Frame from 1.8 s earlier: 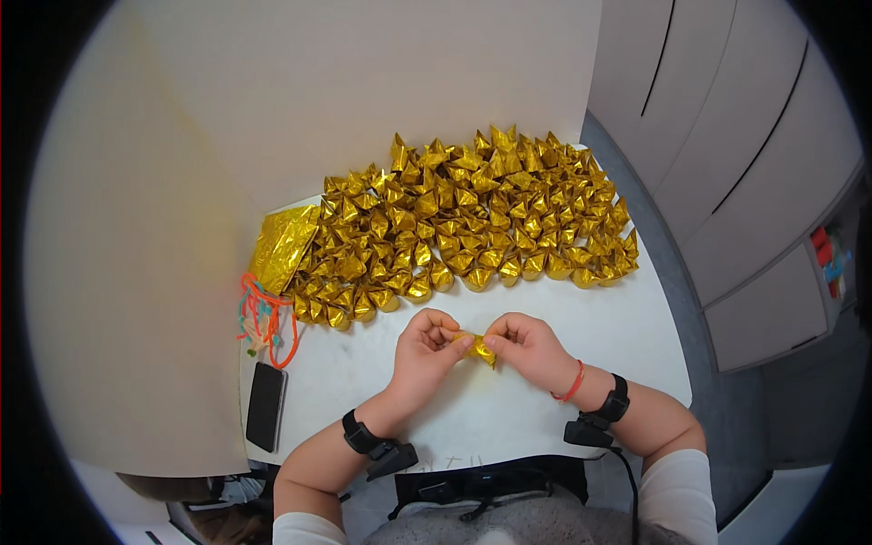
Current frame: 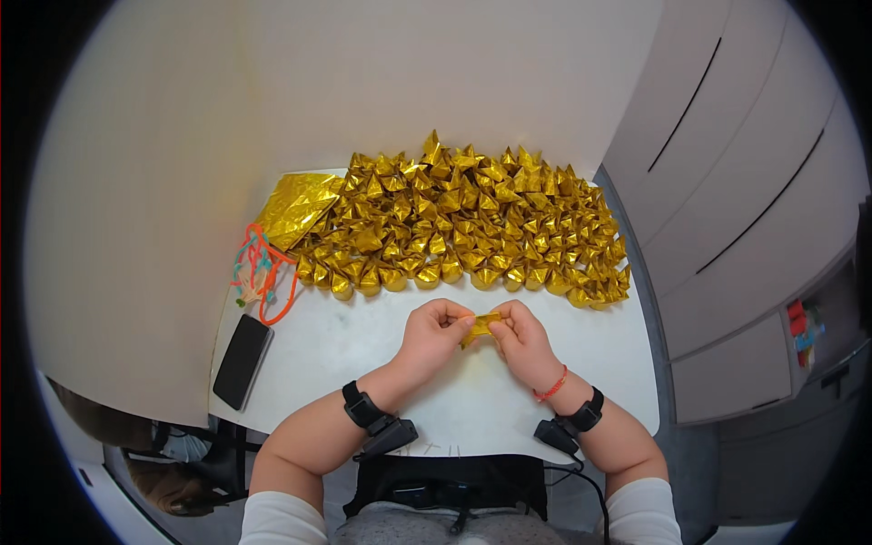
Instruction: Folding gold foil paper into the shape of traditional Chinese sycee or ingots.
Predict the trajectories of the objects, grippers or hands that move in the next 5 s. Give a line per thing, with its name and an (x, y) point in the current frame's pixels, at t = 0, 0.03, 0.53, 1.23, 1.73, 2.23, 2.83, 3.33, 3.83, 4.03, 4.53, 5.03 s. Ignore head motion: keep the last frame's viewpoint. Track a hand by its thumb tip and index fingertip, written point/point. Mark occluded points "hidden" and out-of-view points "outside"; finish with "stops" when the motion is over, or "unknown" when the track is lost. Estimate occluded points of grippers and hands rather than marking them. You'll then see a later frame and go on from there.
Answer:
gold foil paper ingot: (480, 327) (479, 325) (475, 326) (476, 344) (478, 333) (478, 336) (479, 335) (482, 327) (478, 327) (478, 323) (477, 329) (480, 345)
left hand: (472, 319)/(470, 319) (470, 318)/(469, 318) (462, 311)/(463, 312) (474, 327)/(474, 329) (468, 316)/(475, 323) (466, 318)/(468, 326) (469, 318)/(471, 325) (472, 323)/(468, 324) (478, 332)/(473, 331) (476, 330)/(469, 331) (479, 335)/(476, 330) (478, 332)/(488, 334)
right hand: (493, 323)/(493, 319) (491, 326)/(490, 322) (480, 342)/(478, 324) (484, 337)/(482, 328) (490, 328)/(490, 322) (496, 331)/(502, 332) (488, 325)/(492, 309) (489, 327)/(496, 335) (489, 329)/(491, 334) (491, 322)/(498, 315) (491, 333)/(496, 329) (488, 342)/(490, 337)

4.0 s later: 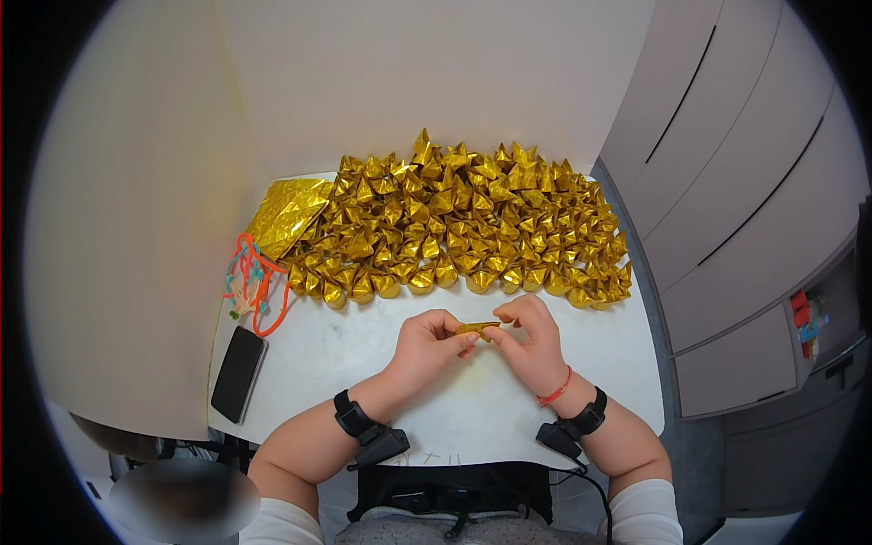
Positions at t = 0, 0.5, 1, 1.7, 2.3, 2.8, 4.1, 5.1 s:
gold foil paper ingot: (476, 328) (474, 335) (478, 352) (485, 352) (482, 358) (483, 352) (478, 334) (469, 302)
left hand: (473, 336)/(467, 337) (477, 341)/(474, 335) (476, 339)/(486, 339) (470, 332)/(475, 346) (470, 331)/(468, 348) (466, 325)/(469, 343) (456, 315)/(466, 331) (446, 297)/(457, 311)
right hand: (489, 328)/(495, 320) (488, 339)/(494, 335) (486, 348)/(488, 342) (497, 330)/(485, 339) (495, 335)/(479, 343) (494, 329)/(480, 338) (500, 328)/(485, 326) (479, 329)/(484, 307)

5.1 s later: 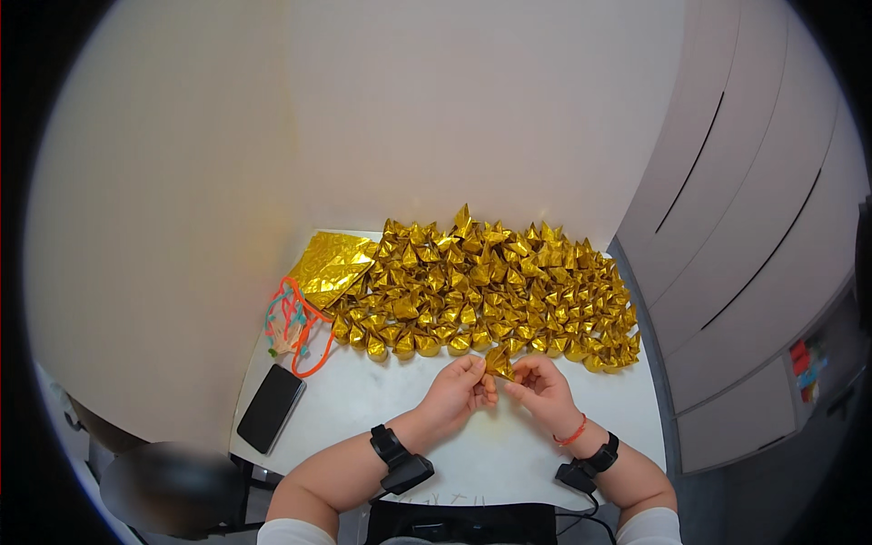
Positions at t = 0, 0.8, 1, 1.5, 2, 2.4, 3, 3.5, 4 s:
gold foil paper ingot: (499, 364) (594, 272) (595, 269) hidden hidden hidden hidden hidden hidden
gold foil sheet with brown backing: (331, 266) (331, 266) (331, 266) (331, 266) (331, 266) (337, 257) (355, 261) (486, 300) (504, 357)
left hand: (478, 358)/(486, 371) (478, 349)/(486, 361) (481, 345)/(490, 358) (471, 337)/(479, 351) (377, 259)/(374, 260) (364, 271)/(341, 249) (339, 225)/(338, 227) (414, 280)/(433, 271) (452, 345)/(459, 346)
right hand: (507, 387)/(512, 369) (589, 276)/(594, 275) (593, 275)/(599, 274) (551, 288)/(556, 282) (503, 371)/(505, 372) (492, 379)/(492, 379) (489, 377)/(488, 376) (506, 356)/(490, 360) (529, 353)/(500, 346)

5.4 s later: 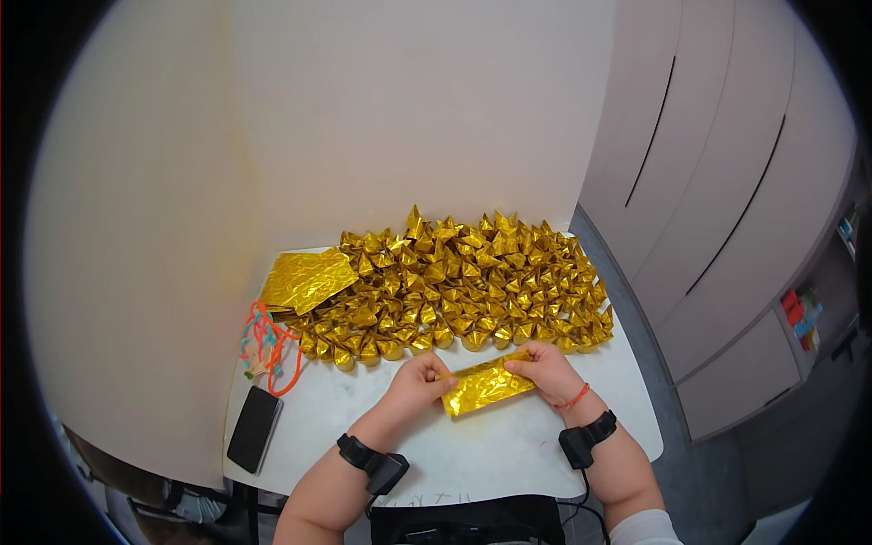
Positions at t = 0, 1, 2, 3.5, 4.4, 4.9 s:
gold foil sheet with brown backing: (486, 384) (467, 365) (482, 394) (464, 397) stops
left hand: (455, 383)/(448, 381) (449, 367)/(449, 355) (470, 403)/(471, 390) (468, 412)/(469, 403) (479, 419)/(483, 402) (477, 423)/(485, 400)
right hand: (503, 369)/(503, 367) (494, 377)/(490, 374) (510, 392)/(491, 386) (485, 396)/(496, 394) (496, 400)/(508, 396) (494, 401)/(505, 397)

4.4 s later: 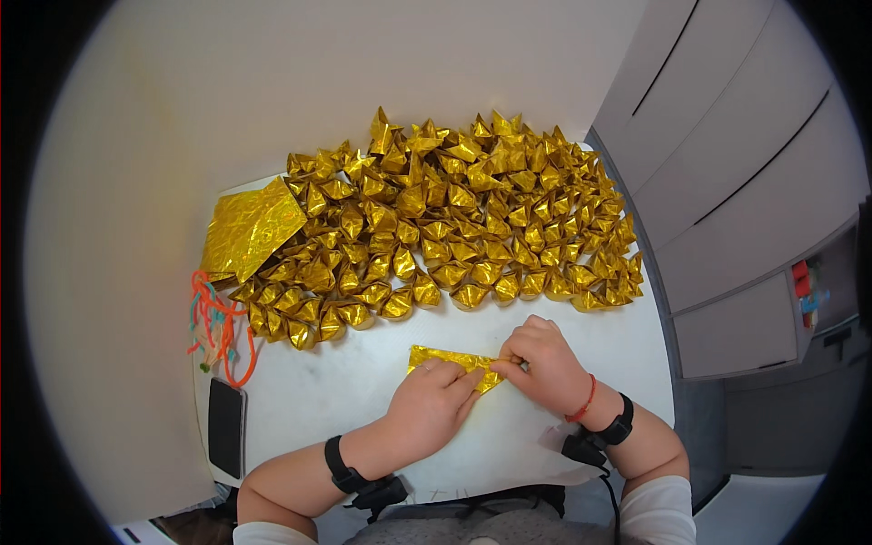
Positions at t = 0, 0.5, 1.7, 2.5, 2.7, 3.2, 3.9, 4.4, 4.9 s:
gold foil sheet with brown backing: (456, 368) (454, 369) (456, 370) (449, 367) (454, 366) (452, 367) (448, 369) (476, 366) (492, 376)
left hand: (476, 396)/(481, 376) (473, 399)/(483, 372) (469, 399)/(479, 370) (461, 395)/(470, 371) (465, 395)/(478, 375) (464, 412)/(481, 393) (457, 428)/(469, 398) (451, 413)/(454, 392) (459, 395)/(469, 366)
right hand: (497, 369)/(512, 365) (494, 370)/(508, 366) (494, 380)/(511, 350) (495, 369)/(516, 351) (489, 372)/(511, 355) (491, 372)/(515, 355) (489, 369)/(502, 355) (480, 417)/(481, 416) (513, 368)/(521, 344)

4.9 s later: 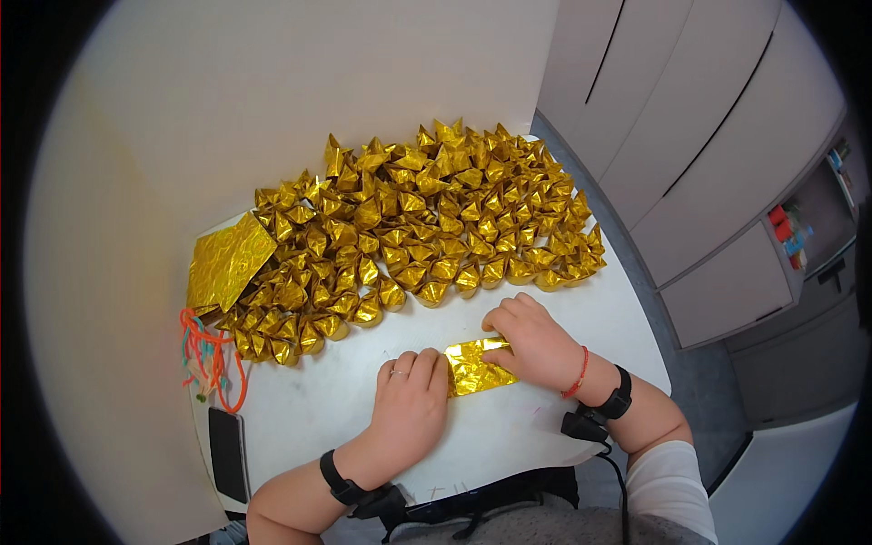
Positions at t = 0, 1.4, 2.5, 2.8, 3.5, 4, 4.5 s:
gold foil sheet with brown backing: (470, 368) (457, 358) stops
left hand: (442, 391)/(445, 360) (444, 397)/(458, 368) (442, 403)/(447, 383) (449, 401)/(459, 367) stops
right hand: (491, 358)/(493, 332) (492, 370)/(489, 363) (462, 352)/(469, 341) (467, 353)/(472, 341) (481, 349)/(485, 338) (478, 349)/(486, 339) (487, 350)/(490, 335)

